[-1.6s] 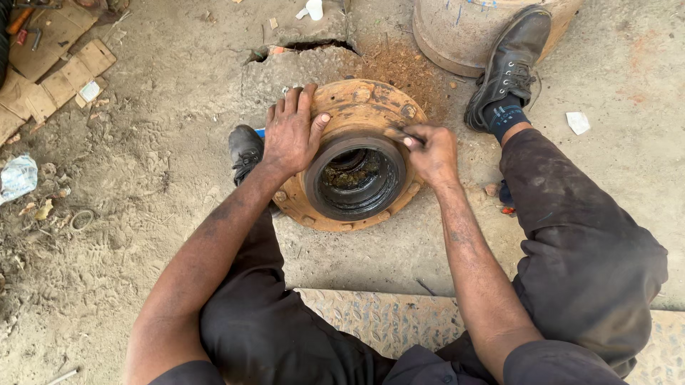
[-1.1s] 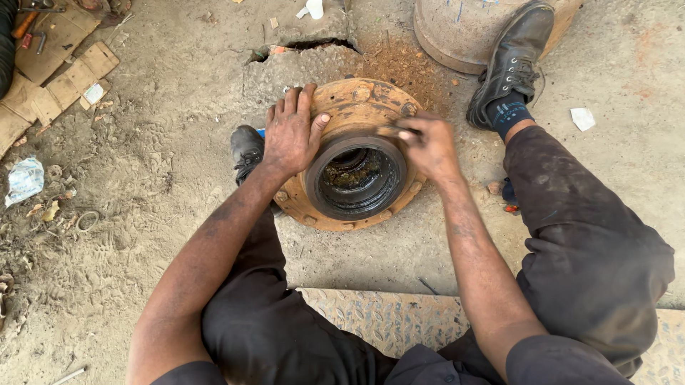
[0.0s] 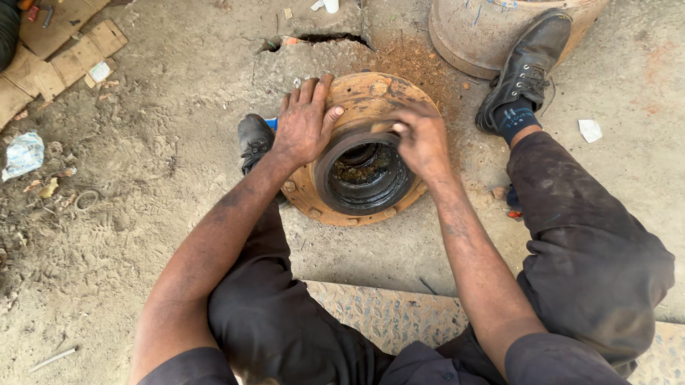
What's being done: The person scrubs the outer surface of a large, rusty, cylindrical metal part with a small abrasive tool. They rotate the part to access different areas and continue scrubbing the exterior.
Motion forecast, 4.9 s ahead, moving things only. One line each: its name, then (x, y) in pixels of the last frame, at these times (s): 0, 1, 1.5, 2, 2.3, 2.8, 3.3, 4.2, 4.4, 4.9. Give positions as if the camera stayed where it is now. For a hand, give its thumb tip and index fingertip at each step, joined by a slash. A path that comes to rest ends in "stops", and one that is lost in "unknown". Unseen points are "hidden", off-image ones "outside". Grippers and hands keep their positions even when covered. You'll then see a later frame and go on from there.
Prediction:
rusty metal wheel hub: (364, 156) (359, 156) (358, 155) (359, 156) (359, 154) (352, 156) (353, 165) (355, 158) (352, 163) (354, 165)
small flat abrasive piece: (383, 127) (389, 120) (399, 106) (402, 123) (405, 109) (371, 94) (326, 114) hidden hidden hidden
left hand: (340, 109)/(326, 74) (340, 109)/(327, 74) (340, 110)/(326, 75) (339, 110)/(324, 73) (338, 112)/(324, 72) (339, 115)/(329, 72) (345, 120)/(323, 70) (342, 114)/(325, 71) (331, 120)/(315, 90) (335, 102)/(288, 77)
right hand: (398, 129)/(384, 122) (403, 131)/(394, 117) (403, 116)/(407, 106) (417, 123)/(420, 114) (413, 121)/(417, 110) (386, 103)/(382, 92) (339, 114)/(329, 106) unknown

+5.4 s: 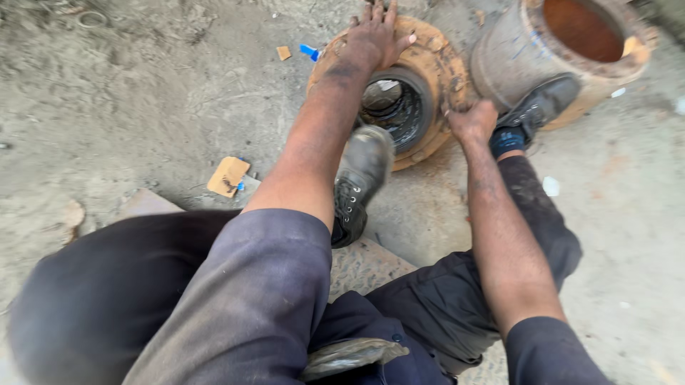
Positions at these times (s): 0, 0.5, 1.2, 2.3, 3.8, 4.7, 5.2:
rusty metal wheel hub: (391, 98) (382, 94) (381, 89) (399, 97) (407, 91) (410, 94) (411, 96)
small flat abrasive piece: (445, 107) (484, 90) (438, 54) (330, 53) (334, 85) (333, 82) (328, 84)
left hand: (414, 37)/outside (411, 25)/outside (396, 56)/(398, 73) (330, 59)/(334, 71) (337, 85)/(330, 87) (330, 85)/(324, 83) (325, 85)/(321, 84)
right hand: (445, 106)/(456, 113) (485, 97)/(489, 96) (441, 56)/(444, 54) (460, 63)/(464, 41) (424, 34)/(440, 10) (427, 36)/(442, 11) (430, 39)/(444, 13)

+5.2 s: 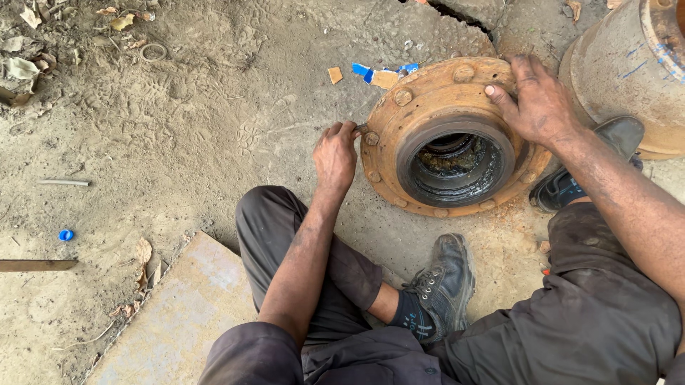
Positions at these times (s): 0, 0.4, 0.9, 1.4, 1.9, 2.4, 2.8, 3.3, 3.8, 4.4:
small flat abrasive piece: (362, 129) (373, 131) (377, 130) (359, 132) (354, 146) (356, 136) (359, 133) (360, 135) (362, 131) (368, 117)
left hand: (358, 130)/(354, 128) (366, 131)/(372, 123) (374, 133)/(376, 127) (359, 136)/(353, 137) (349, 152)/(348, 146) (353, 141)/(352, 141) (358, 141)/(357, 145) (358, 141)/(358, 149) (357, 138)/(358, 141) (365, 123)/(360, 129)

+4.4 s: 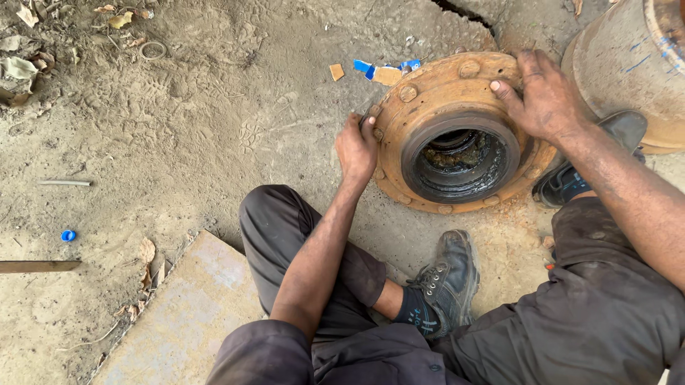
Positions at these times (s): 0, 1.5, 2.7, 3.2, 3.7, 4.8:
left hand: (369, 119)/(364, 125) (359, 133)/(365, 131) (375, 128)/(367, 110) (360, 133)/(360, 127) (374, 116)/(367, 106) (370, 115)/(367, 107)

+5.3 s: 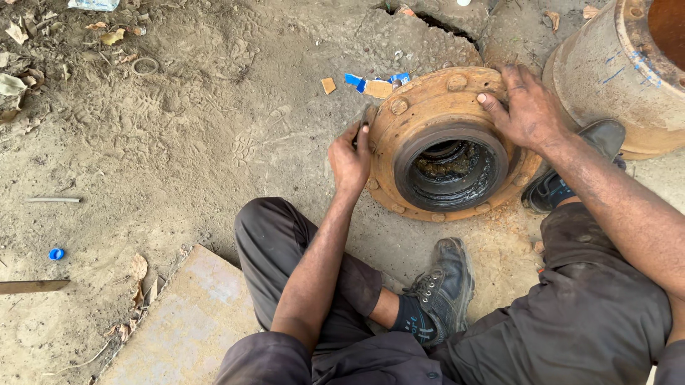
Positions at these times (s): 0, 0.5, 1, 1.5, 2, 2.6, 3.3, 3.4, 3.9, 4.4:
small flat abrasive piece: (368, 115) (365, 122) (378, 129) (374, 135) (374, 136) (384, 127) (377, 130) (378, 129) (371, 143) (383, 128)
left hand: (365, 129)/(361, 124) (362, 135)/(358, 128) (375, 138)/(372, 143) (369, 144)/(365, 146) (371, 143)/(370, 144) (382, 135)/(377, 136) (371, 137)/(366, 134) (372, 136)/(367, 133) (363, 154)/(362, 157) (376, 137)/(371, 133)

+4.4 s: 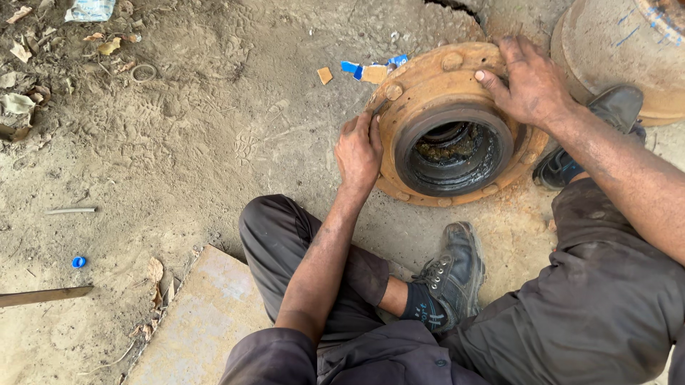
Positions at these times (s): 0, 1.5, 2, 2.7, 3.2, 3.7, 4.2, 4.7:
small flat abrasive piece: (381, 108) (344, 142) (361, 132) (351, 136) (350, 142) (349, 143) (367, 145) (371, 140)
left hand: (375, 118)/(370, 114) (340, 138)/(338, 142) (353, 136)/(349, 133) (345, 145)/(347, 148) (345, 147)/(343, 150) (346, 154)/(355, 157) (371, 152)/(380, 159) (373, 151)/(382, 153)

